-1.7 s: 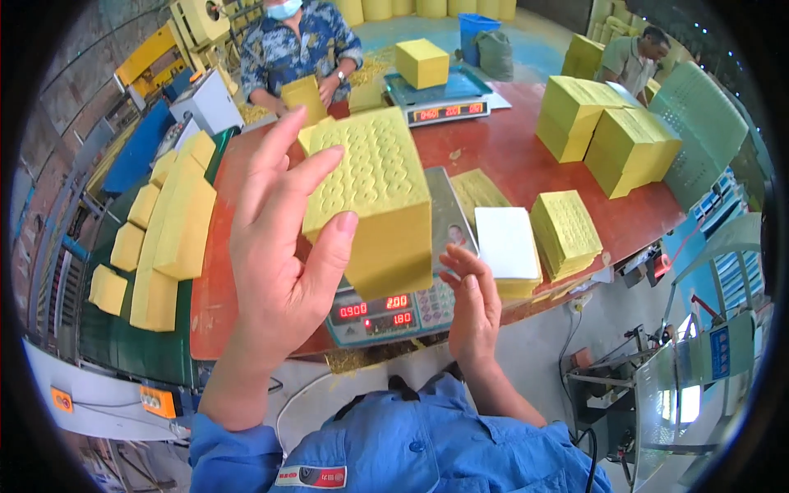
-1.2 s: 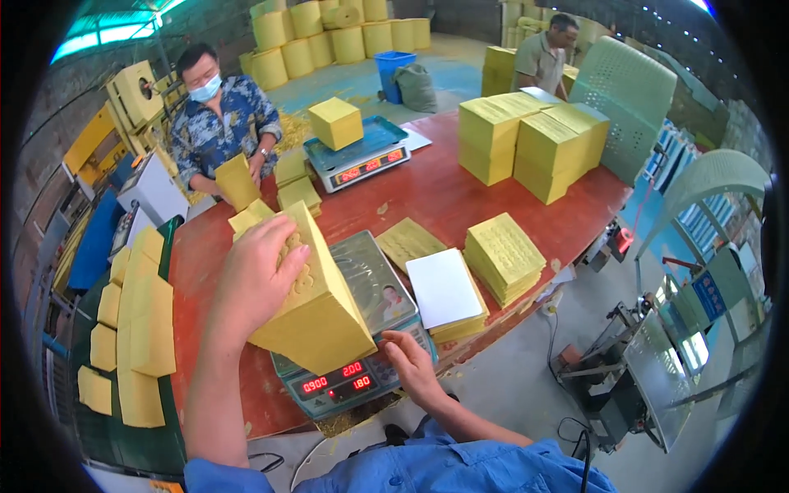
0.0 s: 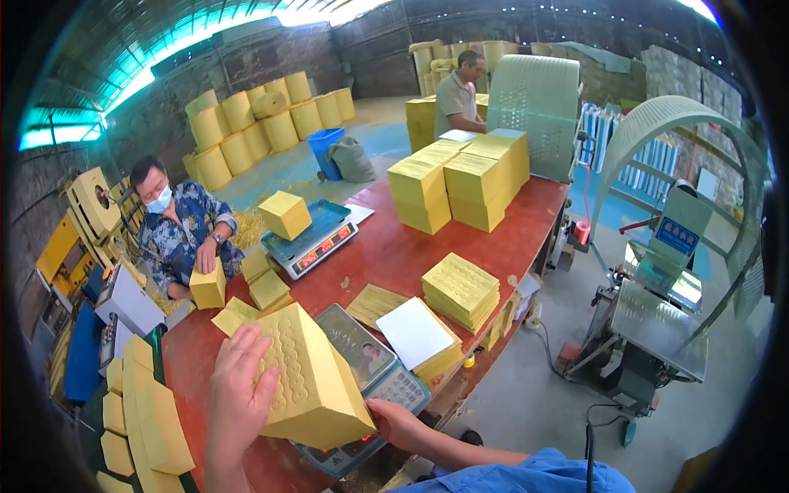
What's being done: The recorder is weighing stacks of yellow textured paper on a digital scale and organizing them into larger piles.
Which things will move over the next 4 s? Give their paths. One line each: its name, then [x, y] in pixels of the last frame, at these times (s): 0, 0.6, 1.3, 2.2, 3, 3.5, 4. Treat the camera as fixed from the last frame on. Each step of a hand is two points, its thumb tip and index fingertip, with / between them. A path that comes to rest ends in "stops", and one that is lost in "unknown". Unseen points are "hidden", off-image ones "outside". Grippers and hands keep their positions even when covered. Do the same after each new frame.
tall stack of yellow embossed paper: [308, 380] [295, 382] [299, 381] [453, 207] [456, 209] [452, 204] [456, 200]
left hand: [269, 373]/[258, 343] [239, 403]/[259, 384] [241, 394]/[262, 375] [441, 193]/[446, 201] [456, 203]/[445, 215] [449, 198]/[437, 210] [545, 170]/[541, 159]
right hand: [366, 402]/[349, 408] [376, 397]/[370, 392] [365, 398]/[354, 403] [488, 228]/[474, 231] [480, 252]/[481, 252] [471, 243]/[473, 246] [477, 232]/[477, 237]

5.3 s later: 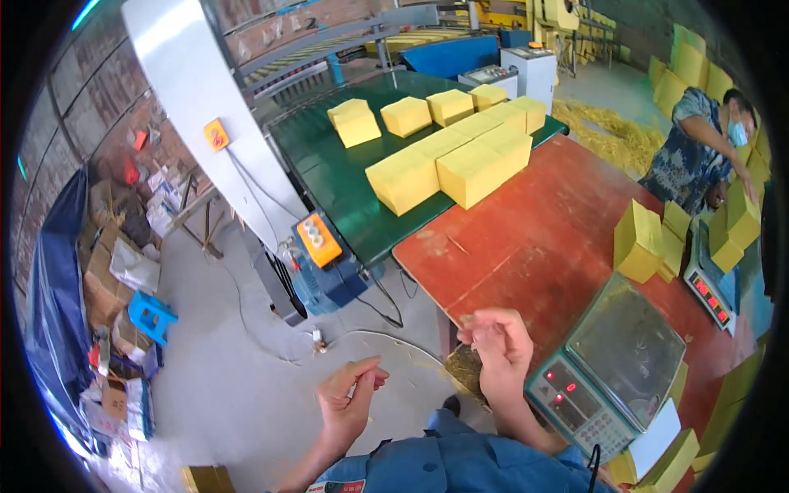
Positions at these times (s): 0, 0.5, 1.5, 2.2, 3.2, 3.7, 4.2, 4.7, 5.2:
short stack of yellow embossed paper: [472, 174] [472, 174] [475, 182] [501, 288] [490, 327] [659, 343] [657, 336] [659, 335] [654, 341]
left hand: [366, 375]/[377, 362] [436, 221]/[435, 196] [471, 166]/[466, 155] [492, 269]/[501, 234] [466, 313]/[488, 285] [625, 351]/[631, 349] [620, 335]/[629, 312] [625, 338]/[640, 326] [516, 204]/[524, 195]
right hand: [476, 332]/[480, 317] [479, 203]/[482, 194] [507, 174]/[510, 180] [534, 301]/[539, 294] [496, 369]/[500, 360] [676, 373]/[689, 350] [647, 352]/[664, 331] [661, 374]/[675, 355] [548, 229]/[553, 209]

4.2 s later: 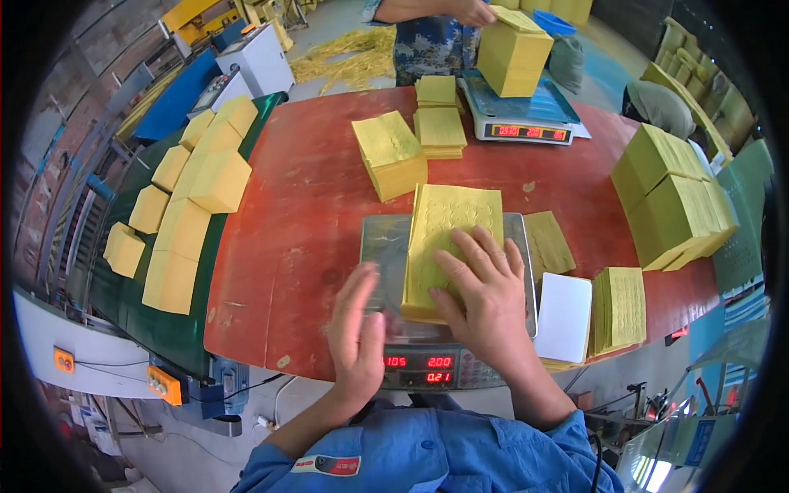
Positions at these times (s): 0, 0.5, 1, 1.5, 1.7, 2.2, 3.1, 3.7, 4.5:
short stack of yellow embossed paper: [452, 253] [451, 252] [447, 271] stops
short stack of yellow embossed paper: [221, 181] [221, 181] [221, 181] [221, 181] [219, 182] [239, 215] [265, 345] [269, 362] [261, 372]
left hand: [381, 310]/[378, 276] [395, 304]/[399, 283] [214, 261]/[210, 249] [193, 199]/[191, 191] [208, 197]/[202, 186] [220, 236]/[216, 220] [229, 370]/[224, 354] [249, 368]/[259, 346] [227, 382]/[241, 365]
right hand: [441, 291]/[445, 256] [484, 297]/[486, 268] [246, 262]/[235, 242] [221, 173]/[221, 161] [229, 153]/[239, 149] [250, 186]/[263, 191] [318, 363]/[329, 339] [293, 384]/[308, 361] [411, 223]/[417, 195]

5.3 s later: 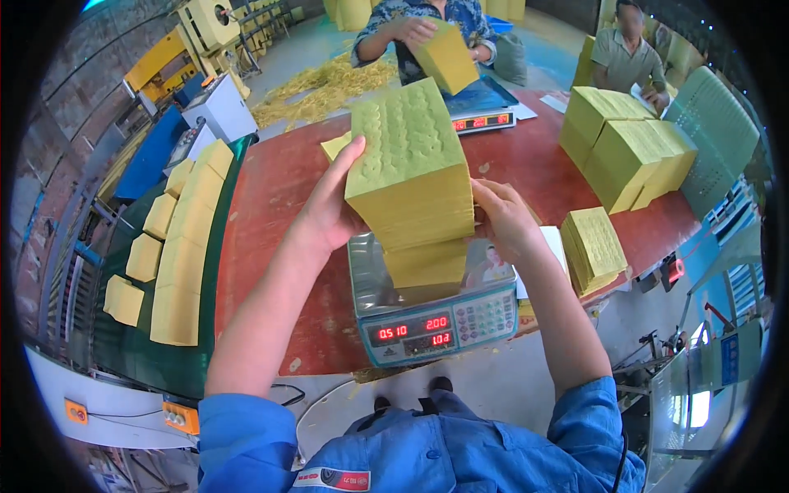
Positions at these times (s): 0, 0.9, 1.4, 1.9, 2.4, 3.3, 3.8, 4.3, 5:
short stack of yellow embossed paper: [423, 256] [423, 256] [423, 256] [425, 258] [429, 238] stops
short stack of yellow embossed paper: [411, 163] [430, 165] [421, 167] [420, 175] [414, 155] [420, 162] stops
left hand: [356, 138]/[390, 146] [376, 149]/[397, 164] [368, 152]/[393, 172] [368, 214]/[384, 195] [366, 200]/[386, 187] [341, 401]/[379, 369] [334, 401]/[370, 387] [367, 311]/[381, 298] [397, 179]/[398, 162]
right hand: [472, 178]/[451, 189] [475, 188]/[455, 202] [468, 194]/[451, 206] [483, 216]/[465, 200] [477, 192]/[454, 181] [549, 358]/[525, 323] [540, 361]/[516, 335] [519, 300]/[503, 272] [496, 188]/[493, 165]

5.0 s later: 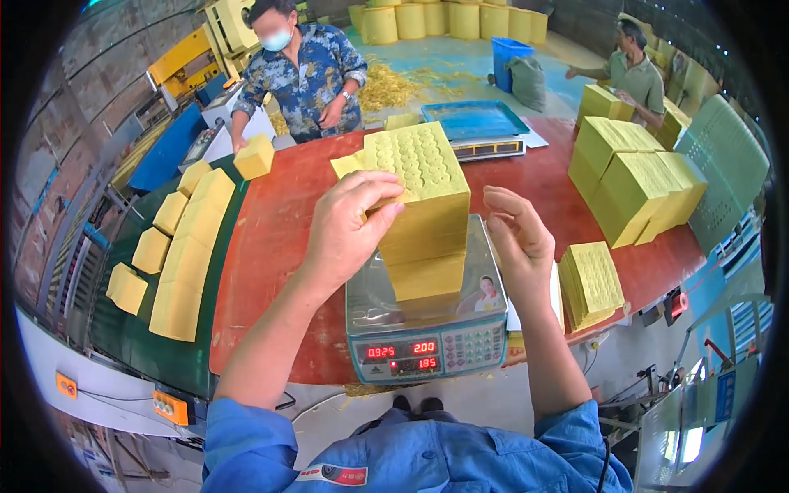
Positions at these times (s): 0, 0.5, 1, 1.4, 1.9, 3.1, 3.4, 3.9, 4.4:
thin bunch of yellow paper sheets: [413, 160] [412, 156] [415, 222] [542, 275] [591, 277] [599, 275] stops
left hand: [394, 207]/[396, 191] [390, 190]/[392, 187] [393, 313]/[388, 280] [506, 306]/[510, 312] [576, 293]/[565, 269] [444, 368]/[452, 363] [382, 364]/[391, 362] [344, 257]/[356, 249] [380, 231]/[391, 225]
right hand: [491, 223]/[490, 199] [488, 260]/[488, 234] [468, 263]/[460, 241] [574, 318]/[574, 294] [613, 293]/[614, 283] [529, 346]/[525, 338] [481, 354]/[476, 347] [486, 288]/[480, 281] [473, 243]/[464, 235]

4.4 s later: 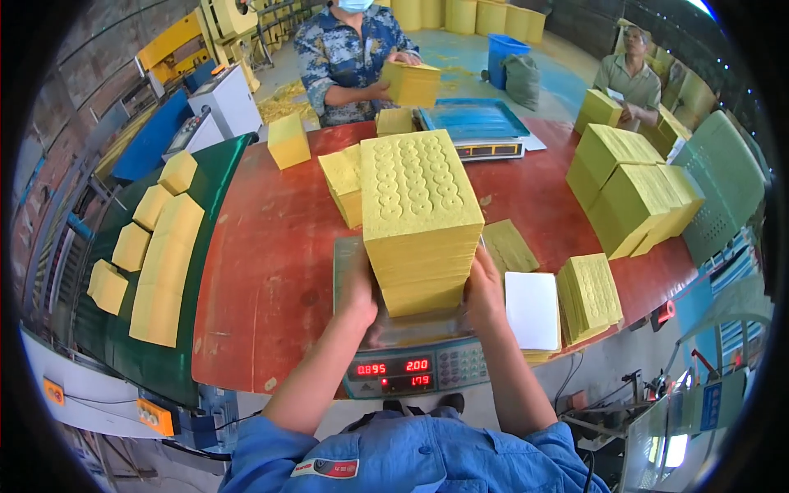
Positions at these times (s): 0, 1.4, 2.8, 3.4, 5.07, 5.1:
short stack of yellow embossed paper: [422, 283] [437, 337] [555, 206] [561, 200] [569, 185] [570, 185]
short stack of yellow embossed paper: [420, 201] [427, 269] [550, 158] [565, 151] [575, 144] [575, 143]
left hand: [370, 239]/[381, 232] [372, 253]/[405, 257] [545, 151]/[544, 163] [566, 153]/[555, 165] [571, 141]/[562, 160] [572, 141]/[563, 160]
right hand: [469, 255]/[459, 245] [473, 346]/[449, 341] [573, 207]/[559, 204] [576, 211]/[570, 210] [623, 288]/[625, 277] [634, 281]/[636, 270]

